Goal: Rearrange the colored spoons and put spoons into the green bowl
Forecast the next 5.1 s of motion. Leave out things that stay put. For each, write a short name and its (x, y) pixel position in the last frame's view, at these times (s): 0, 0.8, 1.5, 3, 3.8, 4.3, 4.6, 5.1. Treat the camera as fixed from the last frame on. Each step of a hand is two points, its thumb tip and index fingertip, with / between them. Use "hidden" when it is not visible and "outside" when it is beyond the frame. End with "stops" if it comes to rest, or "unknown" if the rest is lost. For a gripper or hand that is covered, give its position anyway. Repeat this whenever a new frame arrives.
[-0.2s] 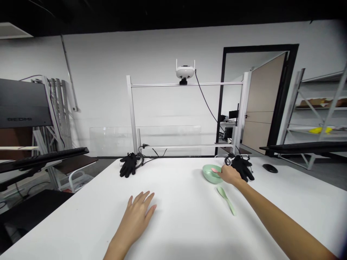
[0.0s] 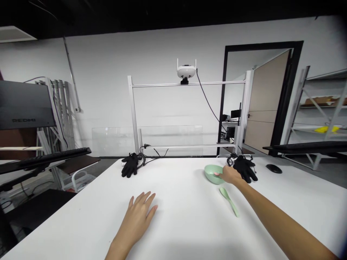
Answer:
pink plastic spoon: (219, 175) (220, 176) (222, 176) hidden hidden (227, 172) (235, 188) (234, 195)
right hand: (216, 173)/(224, 174) (218, 176)/(224, 173) (226, 177)/(229, 174) (223, 174)/(225, 174) (216, 175)/(221, 172) (232, 177)/(237, 184) (241, 195)/(246, 202) (240, 200)/(244, 210)

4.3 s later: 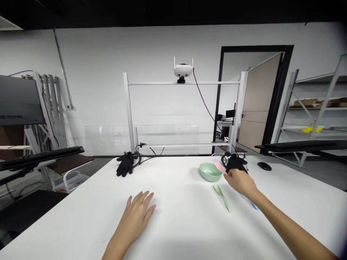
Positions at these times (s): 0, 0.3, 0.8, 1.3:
pink plastic spoon: (221, 170) (229, 185) (228, 192) (227, 192)
right hand: (226, 175)/(230, 181) (234, 192)/(238, 198) (233, 197)/(237, 206) (232, 196)/(235, 205)

